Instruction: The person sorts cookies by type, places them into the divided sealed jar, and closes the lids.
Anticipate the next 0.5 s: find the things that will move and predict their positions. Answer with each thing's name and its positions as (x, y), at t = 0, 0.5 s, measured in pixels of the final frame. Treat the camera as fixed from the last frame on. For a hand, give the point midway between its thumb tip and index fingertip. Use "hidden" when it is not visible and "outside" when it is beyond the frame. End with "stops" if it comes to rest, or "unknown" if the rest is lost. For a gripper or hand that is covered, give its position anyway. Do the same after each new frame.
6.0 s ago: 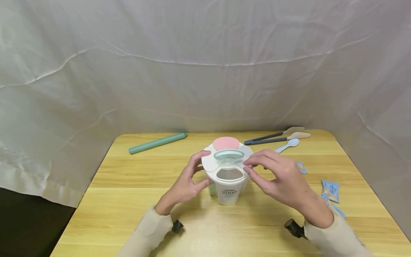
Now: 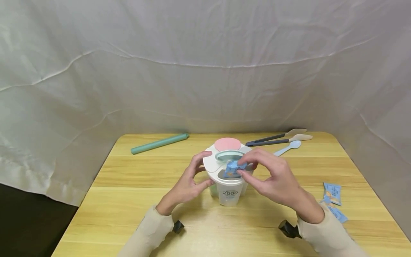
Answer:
blue cookie packet: (234, 168) (230, 176)

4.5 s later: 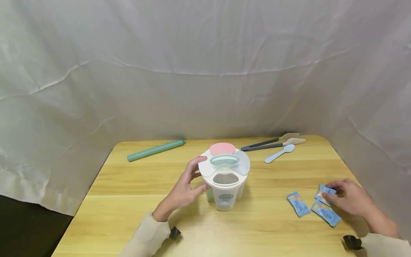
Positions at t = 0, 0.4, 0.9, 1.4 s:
blue cookie packet: (325, 195) (321, 187) (310, 171) (295, 167)
right hand: (325, 190) (321, 183) (312, 167) (299, 164)

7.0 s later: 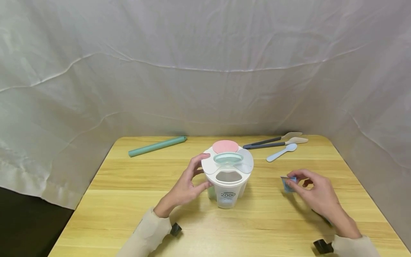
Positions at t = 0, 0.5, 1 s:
blue cookie packet: (289, 183) (277, 176) (259, 172)
right hand: (289, 180) (279, 175) (263, 171)

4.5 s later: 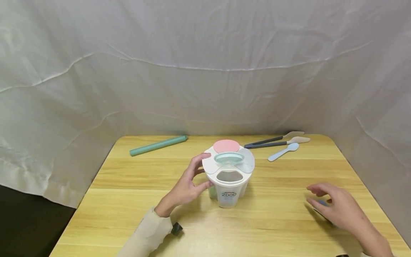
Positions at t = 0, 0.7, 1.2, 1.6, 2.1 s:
blue cookie packet: (324, 207) (328, 210) (315, 204) (293, 180) (271, 169)
right hand: (308, 195) (323, 207) (311, 196) (292, 178) (273, 167)

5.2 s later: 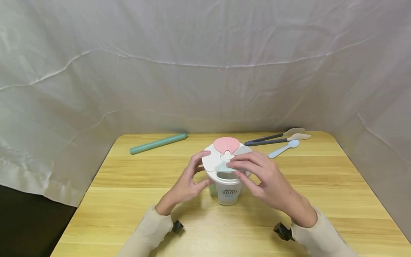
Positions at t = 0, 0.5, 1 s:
right hand: (232, 170) (232, 180) (233, 179)

